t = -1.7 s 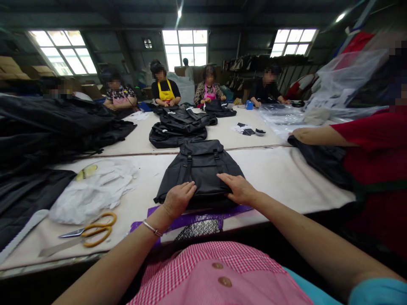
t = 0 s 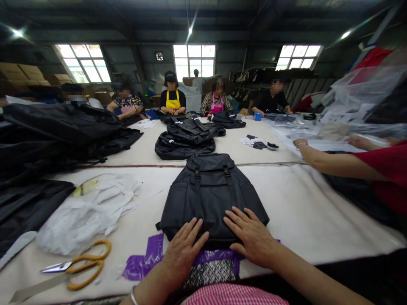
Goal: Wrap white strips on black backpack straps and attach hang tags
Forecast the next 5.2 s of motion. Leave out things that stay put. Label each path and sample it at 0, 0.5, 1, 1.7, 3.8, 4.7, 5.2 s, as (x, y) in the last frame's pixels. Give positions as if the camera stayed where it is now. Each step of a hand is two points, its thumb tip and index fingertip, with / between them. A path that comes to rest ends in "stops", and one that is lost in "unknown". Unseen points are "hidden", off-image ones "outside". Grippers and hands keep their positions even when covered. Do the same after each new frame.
black backpack: (213, 200) (213, 199) (212, 198) (211, 195) (215, 192) (210, 187) (213, 190)
left hand: (191, 246)/(209, 235) (200, 249)/(211, 231) (197, 246)/(213, 227) (191, 158)/(188, 163) (187, 160)/(183, 162) (192, 155)/(188, 149) (206, 167)/(205, 161)
right hand: (233, 242)/(223, 218) (227, 241)/(218, 218) (230, 246)/(220, 219) (236, 159)/(233, 161) (204, 172)/(210, 168) unknown

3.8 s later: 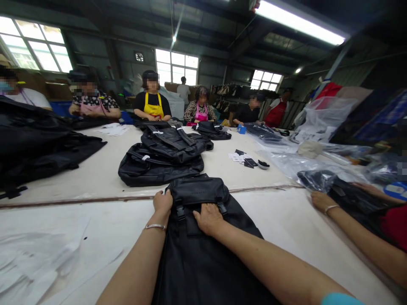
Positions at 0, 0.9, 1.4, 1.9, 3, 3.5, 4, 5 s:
black backpack: (210, 244) (205, 242) (209, 242) (213, 250) (221, 295) outside outside hidden
left hand: (168, 190)/(162, 191) (177, 187)/(171, 177) (196, 203)/(194, 192) (194, 202)/(193, 192) outside outside outside outside

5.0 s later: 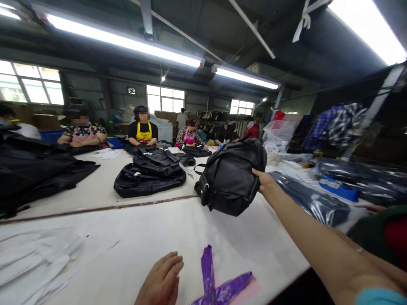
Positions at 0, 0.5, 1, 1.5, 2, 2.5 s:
left hand: (175, 278)/(187, 265) (214, 228)/(215, 222) (245, 220)/(243, 219) (246, 214)/(246, 206) (243, 230)/(250, 221) (241, 230)/(248, 221)

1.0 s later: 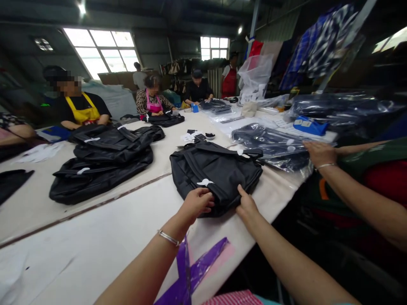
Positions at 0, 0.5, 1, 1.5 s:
left hand: (213, 198)/(212, 195) (212, 193)/(213, 182) (213, 207)/(220, 195) (212, 206)/(218, 195)
right hand: (239, 185)/(240, 183) (239, 185)/(240, 183) (255, 183)/(254, 181) (253, 153)/(255, 146)

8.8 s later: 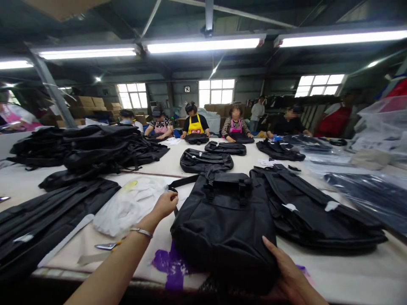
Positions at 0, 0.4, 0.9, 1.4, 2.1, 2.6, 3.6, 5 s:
black backpack: (224, 227) (221, 218) (210, 206) (211, 161) (234, 231) (231, 232) (216, 225) (213, 200)
left hand: (176, 199)/(178, 196) (180, 183)/(180, 178) (185, 183)/(184, 184) (180, 206)/(184, 209) unknown

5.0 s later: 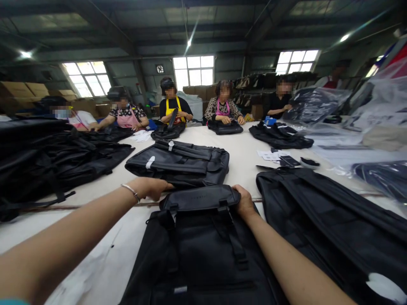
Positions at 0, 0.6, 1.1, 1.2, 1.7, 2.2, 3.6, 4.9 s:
black backpack: (203, 254) (201, 254) (208, 259) (208, 260) (207, 268) (207, 264) (210, 270) outside
stack of black backpacks: (179, 167) (189, 162) (191, 156) stops
left hand: (158, 193)/(174, 188) (185, 185)/(183, 187) (187, 178)/(187, 170) (186, 178)/(187, 170) (160, 217)/(173, 195) (167, 203)/(173, 193) (167, 202)/(166, 203) (213, 250)/(214, 257)
right hand: (232, 194)/(230, 193) (232, 194)/(230, 192) (232, 195)/(230, 193) (232, 195)/(230, 193) (232, 195)/(225, 187) (232, 193)/(225, 185) (237, 193)/(238, 194) unknown

